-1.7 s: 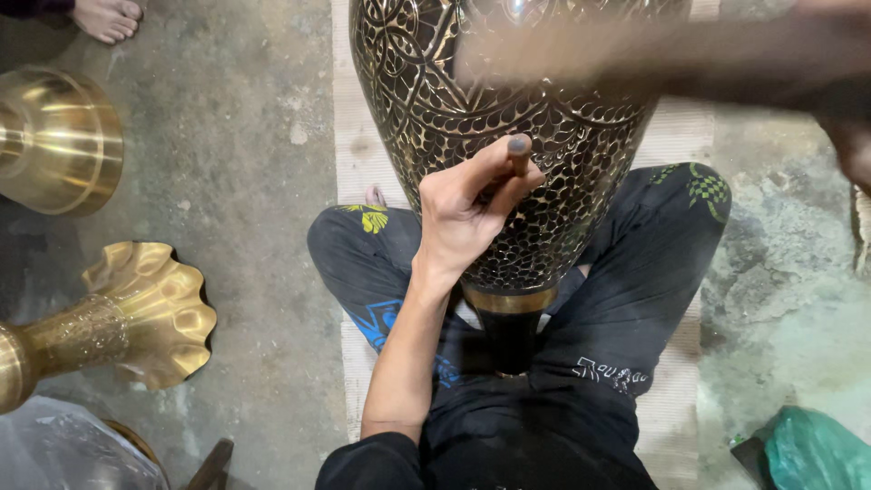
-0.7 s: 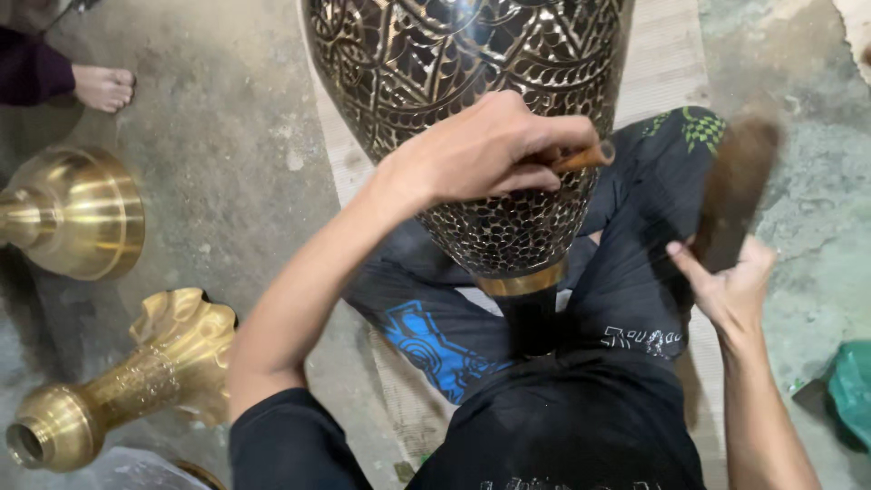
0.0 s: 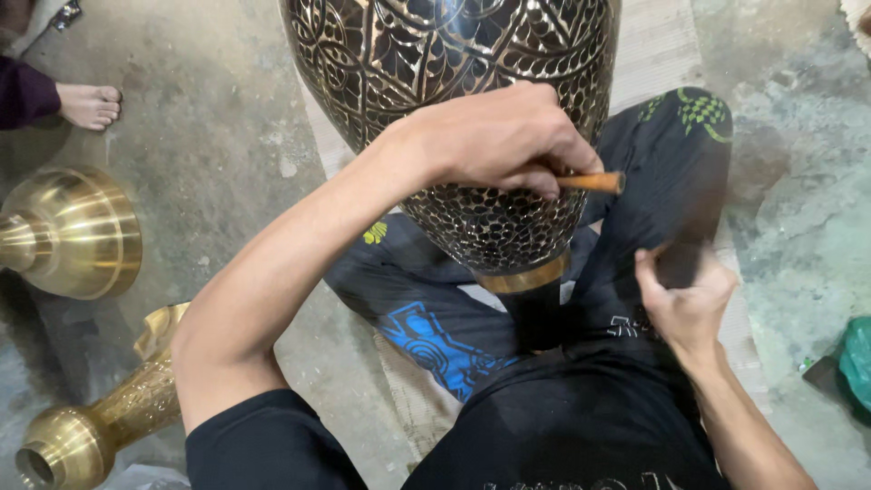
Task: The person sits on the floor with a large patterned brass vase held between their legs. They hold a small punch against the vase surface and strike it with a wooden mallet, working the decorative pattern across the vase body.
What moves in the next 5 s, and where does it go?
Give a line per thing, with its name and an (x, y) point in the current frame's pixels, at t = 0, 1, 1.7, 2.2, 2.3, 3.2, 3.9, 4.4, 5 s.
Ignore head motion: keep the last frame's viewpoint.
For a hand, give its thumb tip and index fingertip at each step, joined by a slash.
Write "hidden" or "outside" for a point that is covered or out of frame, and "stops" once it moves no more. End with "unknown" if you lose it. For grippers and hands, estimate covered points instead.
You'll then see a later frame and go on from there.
small orange-handled punch: (588, 181) (584, 162) (583, 169) (587, 164) (588, 164) (586, 166) (586, 167) (581, 171) (586, 162)
flat dark wooden mallet: (694, 218) (633, 195) (702, 199) (710, 185) (758, 168) (651, 175) (654, 180) (645, 191) (725, 177)
left hand: (555, 202)/(600, 175) (560, 190)/(588, 148) (560, 196)/(594, 155) (568, 188)/(591, 154) stops
right hand: (637, 247)/(658, 249) (617, 246)/(640, 235) (650, 241)/(672, 239) (660, 237)/(681, 240) (662, 239)/(682, 237) (653, 231)/(678, 232) (651, 231)/(675, 227) (645, 240)/(668, 238) (647, 236)/(666, 232)

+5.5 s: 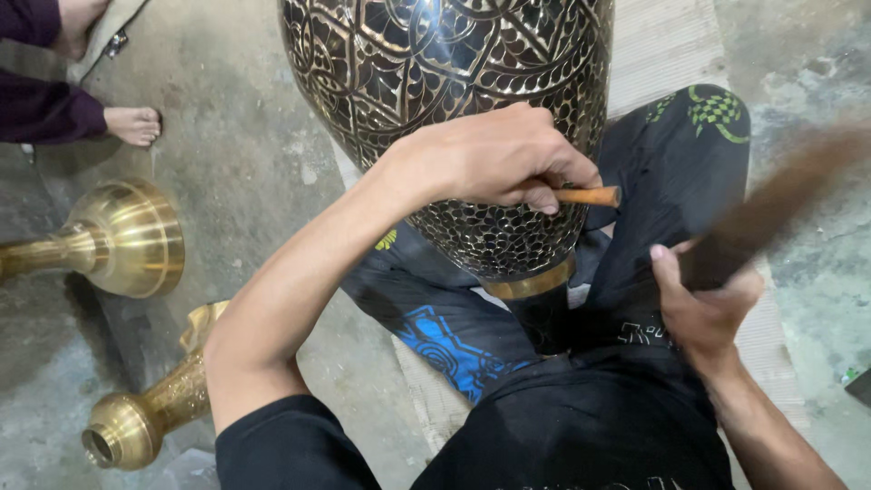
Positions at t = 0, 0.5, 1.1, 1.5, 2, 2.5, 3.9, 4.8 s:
small orange-handled punch: (584, 196) (579, 168) (576, 170) (580, 169) (585, 167) (587, 166) (578, 155) (547, 144)
flat dark wooden mallet: (769, 211) (636, 172) (658, 171) (660, 163) (722, 172) (722, 177) (802, 160) (662, 154)
left hand: (556, 211)/(599, 187) (561, 195)/(589, 155) (564, 196)/(597, 154) (566, 193)/(594, 152) (565, 192)/(597, 153) (568, 191)/(604, 152) (564, 185)/(588, 141) (546, 173)/(558, 121)
right hand: (654, 239)/(674, 248) (647, 248)/(669, 224) (677, 239)/(703, 229) (680, 227)/(711, 212) (679, 219)/(700, 221) (685, 225)/(707, 211) (710, 226)/(740, 212) (676, 228)/(696, 187)

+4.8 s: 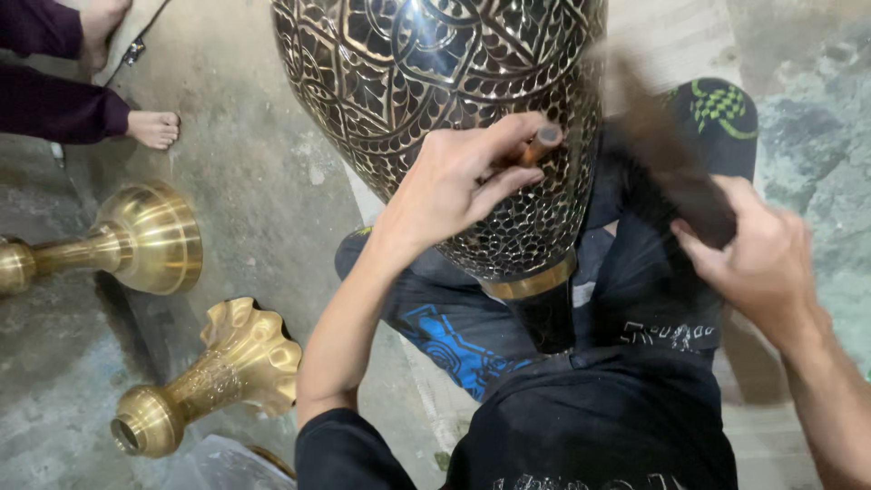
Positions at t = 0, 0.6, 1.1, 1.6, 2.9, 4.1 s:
flat dark wooden mallet: (667, 150) (793, 101) (612, 124) (615, 106) (625, 87) (635, 121)
left hand: (540, 175)/(550, 123) (543, 179)/(543, 133) (544, 178)/(534, 157) (549, 171)/(546, 137) (549, 172)/(550, 124) (539, 169)/(530, 148)
right hand: (681, 225)/(702, 183) (717, 176)/(751, 100) (735, 153)/(724, 84) (715, 144)/(712, 79) (709, 143)/(706, 76) (746, 148)/(747, 90)

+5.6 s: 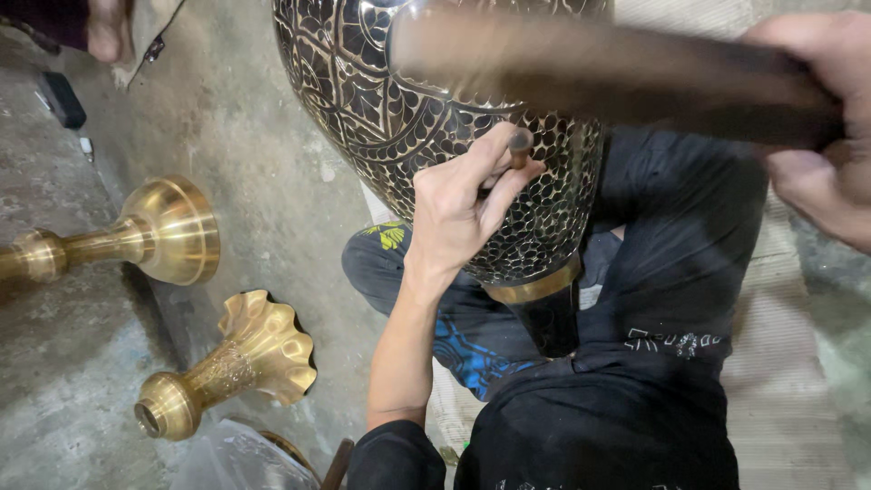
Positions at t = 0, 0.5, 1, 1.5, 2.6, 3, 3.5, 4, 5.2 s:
small orange-handled punch: (520, 150) (517, 147) (518, 151) (521, 143) (528, 145) (529, 148) (483, 156) (500, 151) (480, 164)
flat dark wooden mallet: (619, 75) (618, 82) (595, 103) (814, 53) (800, 49) (609, 104) (640, 67) (595, 74) (581, 104)
left hand: (525, 167)/(515, 126) (528, 163)/(514, 121) (527, 171)/(522, 152) (527, 162)/(524, 116) (529, 170)/(523, 129) (531, 173)/(527, 142) (514, 161)/(488, 137) (515, 160)/(500, 152) (515, 156)/(496, 140)
right hand: (753, 138)/(731, 57) (750, 143)/(692, 63) (758, 147)/(707, 63) (749, 141)/(703, 67) (774, 135)/(724, 68) (787, 146)/(737, 75) (783, 107)/(761, 40) (806, 144)/(744, 62) (780, 98)/(717, 21)

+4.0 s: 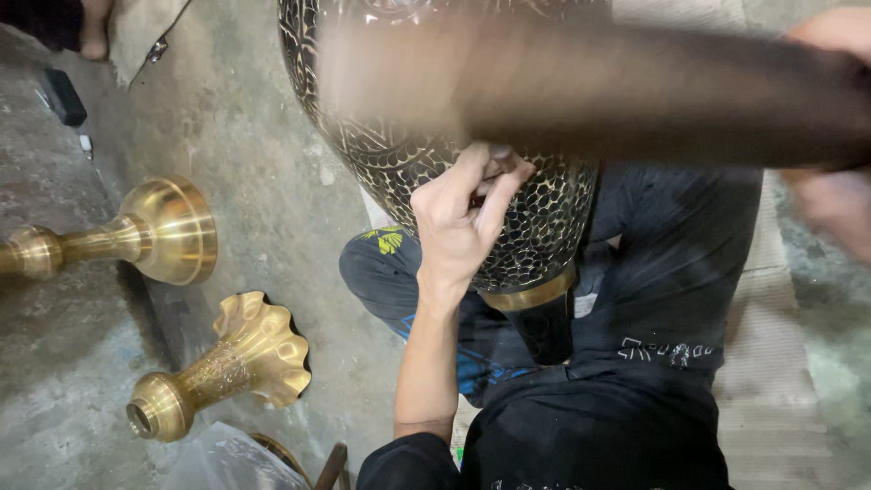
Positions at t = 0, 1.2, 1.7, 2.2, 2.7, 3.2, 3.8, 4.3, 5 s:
small orange-handled punch: (498, 161) (479, 173) (480, 174) (488, 166) (498, 165) (420, 130) (587, 152) (595, 151) (599, 153)
flat dark wooden mallet: (592, 88) (578, 117) (568, 115) (567, 106) (562, 111) (722, 81) (655, 195) (706, 203) (767, 227)
left hand: (513, 170)/(498, 162) (513, 166)/(495, 150) (513, 163)/(498, 162) (514, 160)/(504, 151) (512, 166)/(508, 151) (456, 132)/(426, 97) (565, 190)/(597, 140) (571, 189)/(593, 142) (570, 186)/(601, 139)
right hand: (795, 162)/(736, 81) (771, 117)/(711, 41) (737, 116)/(674, 35) (744, 115)/(684, 46) (749, 119)/(674, 35) (699, 176)/(728, 137) (649, 254)/(675, 225) (683, 259)/(724, 253) (683, 278)/(721, 259)

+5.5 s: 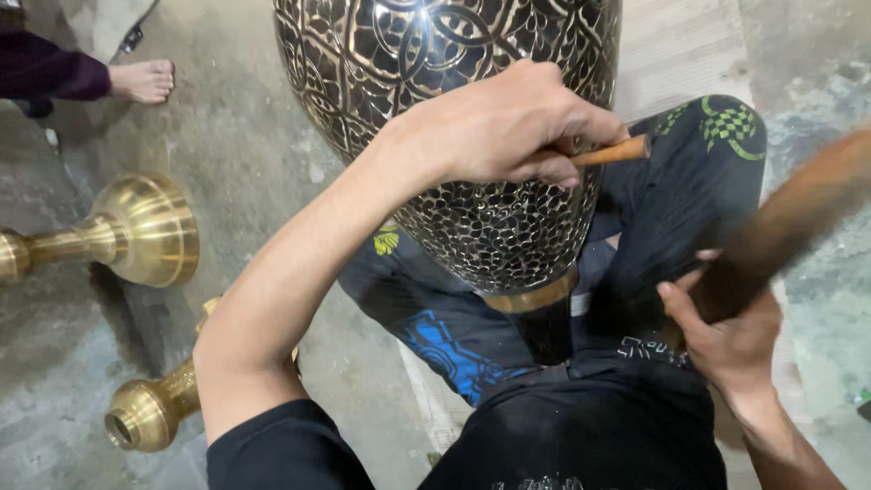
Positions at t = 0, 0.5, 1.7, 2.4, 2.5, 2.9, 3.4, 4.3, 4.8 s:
small orange-handled punch: (610, 154) (610, 157) (609, 156) (616, 183) (615, 190) (612, 191) (547, 119) (546, 130) (557, 122)
flat dark wooden mallet: (783, 225) (777, 227) (677, 214) (742, 226) (699, 222) (661, 213) (699, 179) (706, 110) (779, 69)
left hand: (576, 187)/(601, 144) (577, 187)/(598, 148) (578, 184)/(611, 142) (569, 193)/(624, 177) (567, 198)/(608, 191) (564, 192)/(595, 194) (540, 151)/(565, 95) (555, 162)/(555, 111) (553, 160)/(560, 114)
right hand: (668, 285)/(697, 277) (670, 285)/(700, 263) (658, 283)/(683, 258) (624, 267)/(655, 259) (627, 259)/(658, 254) (605, 259)/(636, 250) (642, 249)/(679, 220) (778, 166)/(788, 124) (763, 134)/(757, 104)

